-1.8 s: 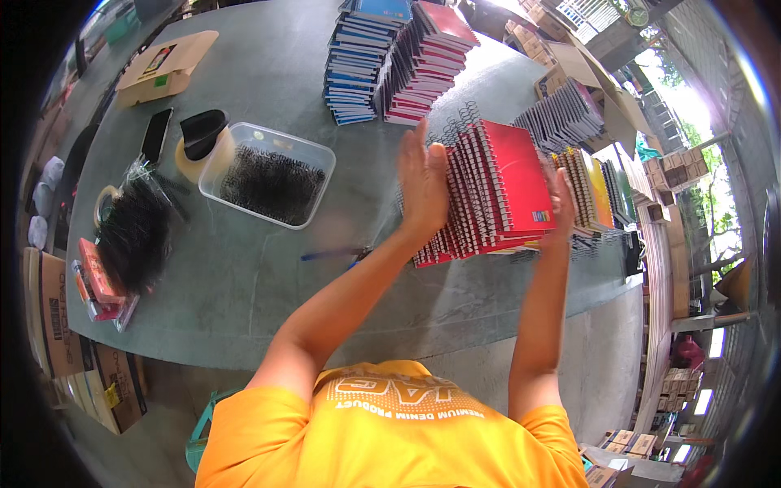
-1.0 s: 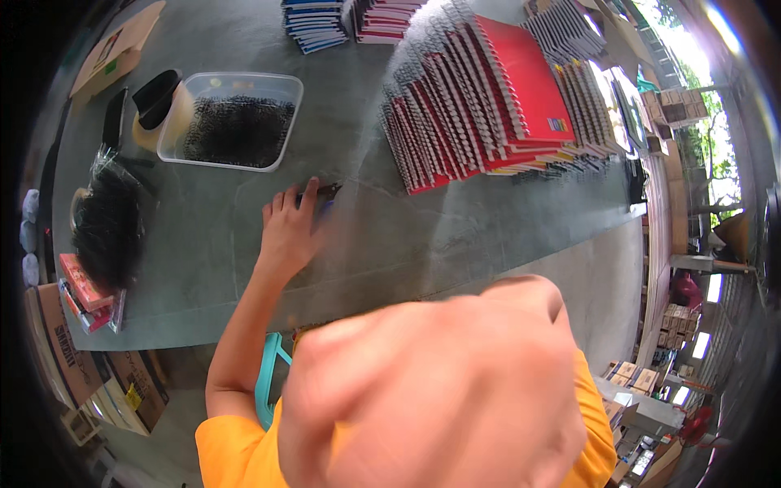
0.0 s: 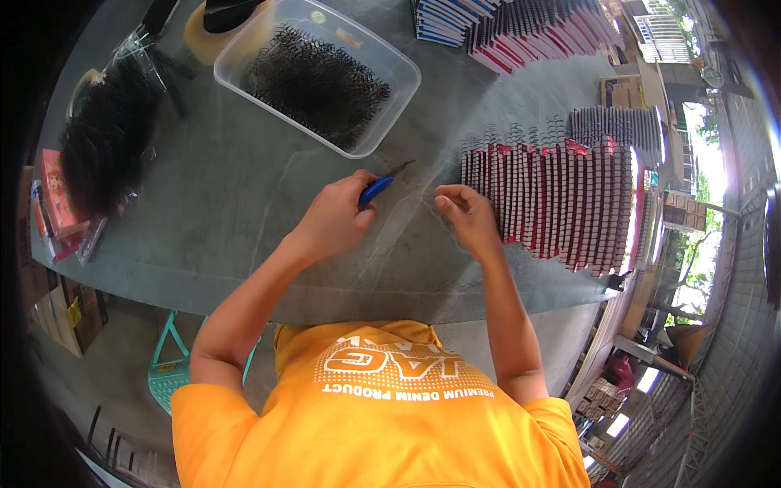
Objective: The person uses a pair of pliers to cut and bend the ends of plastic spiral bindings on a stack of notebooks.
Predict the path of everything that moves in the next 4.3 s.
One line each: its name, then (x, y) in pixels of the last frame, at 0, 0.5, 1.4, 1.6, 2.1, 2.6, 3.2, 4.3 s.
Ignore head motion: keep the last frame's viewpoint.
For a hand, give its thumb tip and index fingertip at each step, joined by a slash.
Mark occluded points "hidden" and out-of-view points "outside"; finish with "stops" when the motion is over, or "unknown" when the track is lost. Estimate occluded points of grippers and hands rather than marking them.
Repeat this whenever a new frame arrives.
blue-handled pliers: (379, 184) (411, 196) (451, 149) (450, 147) (451, 140) (452, 141) (452, 141) (451, 147)
left hand: (370, 206)/(372, 183) (407, 208)/(398, 185) (433, 169)/(437, 145) (433, 165)/(435, 146) (434, 157)/(438, 142) (434, 158)/(439, 140) (438, 156)/(439, 144) (436, 163)/(440, 148)
right hand: (435, 202)/(435, 195) (462, 137)/(474, 118) (461, 150)/(463, 137) (461, 152)/(464, 141) (463, 149)/(466, 140) (462, 150)/(466, 142) (467, 152)/(471, 143) (468, 151)/(471, 146)

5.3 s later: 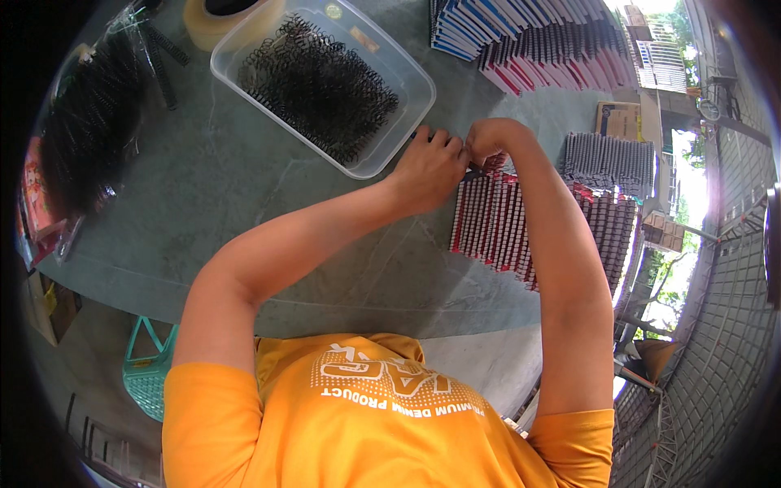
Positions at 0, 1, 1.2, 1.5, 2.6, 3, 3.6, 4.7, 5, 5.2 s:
blue-handled pliers: (471, 174) (469, 175) (470, 177) (464, 174) (477, 179) (477, 176) (480, 171) (485, 185) (493, 180) (491, 181)
left hand: (444, 178)/(453, 157) (440, 175)/(449, 161) (440, 178)/(446, 167) (435, 180)/(443, 165) (447, 185)/(457, 169) (448, 181)/(457, 162) (446, 176)/(455, 161) (454, 190)/(464, 172) (464, 179)/(478, 162) (464, 187)/(468, 172)
right hand: (474, 165)/(475, 162) (476, 168)/(477, 165) (474, 169)/(476, 165) (476, 166)/(478, 164) (491, 170)/(478, 166) (487, 165)/(476, 167) (488, 165)/(475, 163) (493, 174)/(479, 169) stops

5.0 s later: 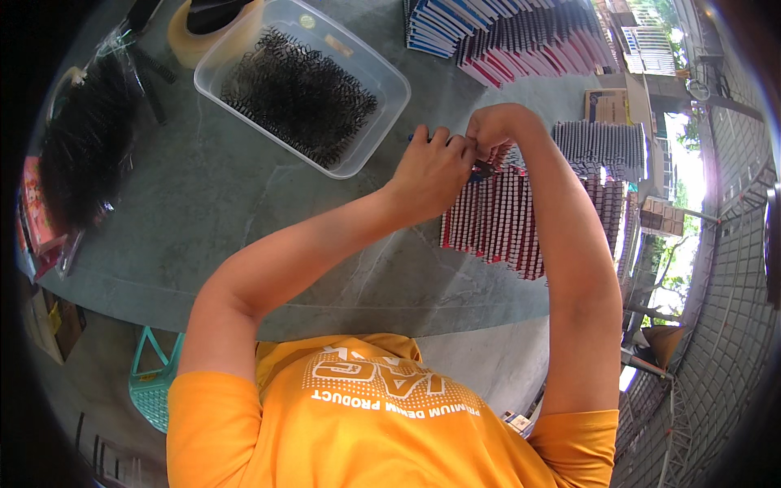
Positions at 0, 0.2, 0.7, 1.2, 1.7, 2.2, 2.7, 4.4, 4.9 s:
blue-handled pliers: (477, 172) (476, 173) (419, 216) (433, 198) (482, 161) (485, 167) (490, 167) (492, 171) (495, 181)
left hand: (448, 174)/(460, 156) (449, 182)/(452, 167) (409, 233)/(405, 215) (428, 215)/(423, 188) (456, 177)/(466, 145) (455, 181)/(461, 158) (459, 176)/(467, 156) (457, 185)/(469, 161) (458, 198)/(479, 163)
right hand: (482, 159)/(470, 158) (480, 164)/(469, 161) (443, 105)/(432, 98) (445, 111)/(452, 94) (506, 153)/(500, 151) (509, 159)/(499, 159) (506, 159)/(496, 161) (518, 166)/(512, 165) (516, 171)/(507, 168)

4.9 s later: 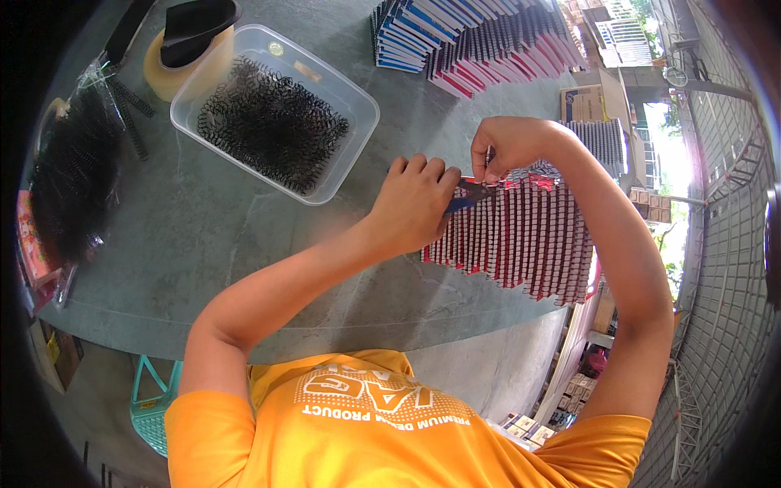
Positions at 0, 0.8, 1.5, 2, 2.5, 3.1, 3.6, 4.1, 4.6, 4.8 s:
blue-handled pliers: (470, 194) (483, 187) (490, 187) (493, 179) (489, 175) (488, 177) (407, 223) (389, 230) (386, 230) (378, 228)
bunch of black spiral offcuts: (489, 156) hidden hidden hidden hidden hidden (441, 127) hidden hidden hidden
left hand: (435, 214)/(453, 177) (440, 207)/(461, 170) (450, 203)/(468, 171) (457, 195)/(470, 164) (457, 193)/(467, 160) (466, 193)/(468, 166) (407, 240)/(398, 218) (390, 247)/(382, 222) (388, 249)/(379, 226) (387, 246)/(375, 222)
right hand: (491, 182)/(482, 179) (498, 180)/(487, 174) (501, 176)/(491, 174) (501, 171)/(494, 170) (506, 170)/(495, 171) (505, 172)/(491, 171) (441, 142)/(420, 132) (497, 154)/(500, 146) (442, 139)/(426, 133) (349, 121)/(347, 95)

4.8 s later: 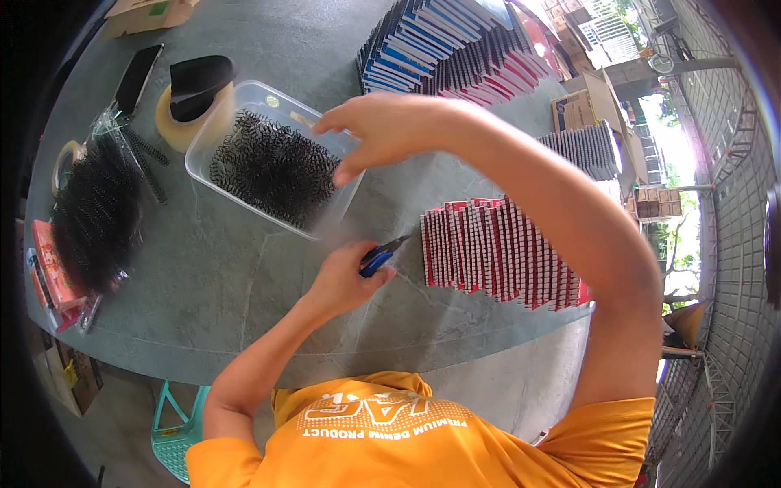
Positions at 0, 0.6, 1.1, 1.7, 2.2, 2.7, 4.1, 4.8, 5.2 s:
blue-handled pliers: (379, 256) (483, 204) (480, 205) (489, 201) (486, 205) (498, 197) (502, 185) (467, 200) (436, 217)
left hand: (389, 272)/(376, 251) (470, 219)/(474, 181) (456, 224)/(466, 191) (465, 217)/(478, 182) (463, 221)/(473, 191) (468, 210)/(483, 182) (480, 202)/(488, 161) (463, 220)/(453, 197) (443, 239)/(429, 217)
right hand: (339, 162)/(335, 137) (498, 172)/(503, 171) (510, 188)/(500, 181) (515, 176)/(501, 186) (508, 192)/(502, 188) (497, 176)/(498, 184) (507, 171)/(495, 173) (522, 193)/(511, 185) (517, 158)/(507, 147)

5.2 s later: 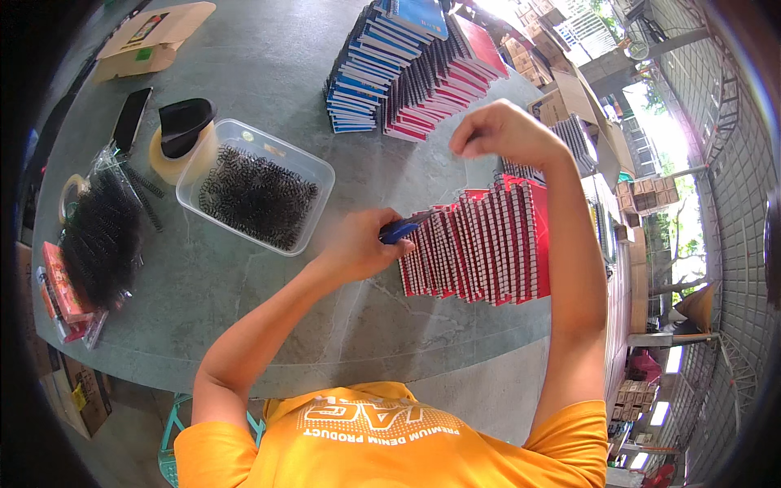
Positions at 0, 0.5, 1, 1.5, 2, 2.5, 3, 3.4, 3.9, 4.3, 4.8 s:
blue-handled pliers: (400, 228) (373, 262) (377, 239) (454, 199) (449, 198) (458, 195) (469, 187) (470, 191) (480, 189) (475, 186) (392, 206)
left hand: (408, 248)/(395, 229) (386, 277)/(371, 272) (387, 253)/(377, 239) (458, 216)/(447, 182) (454, 213)/(436, 190) (459, 211)/(452, 180) (459, 200)/(455, 168) (453, 207)/(452, 178) (468, 203)/(465, 170) (468, 204)/(453, 180) (413, 228)/(392, 221)
right hand: (469, 161)/(458, 152) (344, 167)/(330, 156) (504, 105)/(496, 111) (486, 161)/(477, 169) (487, 175)/(475, 173) (484, 162)/(477, 181) (488, 139)/(478, 177) (491, 130)/(479, 178) (486, 136)/(483, 176) (500, 165)/(485, 178) (487, 142)/(473, 134)

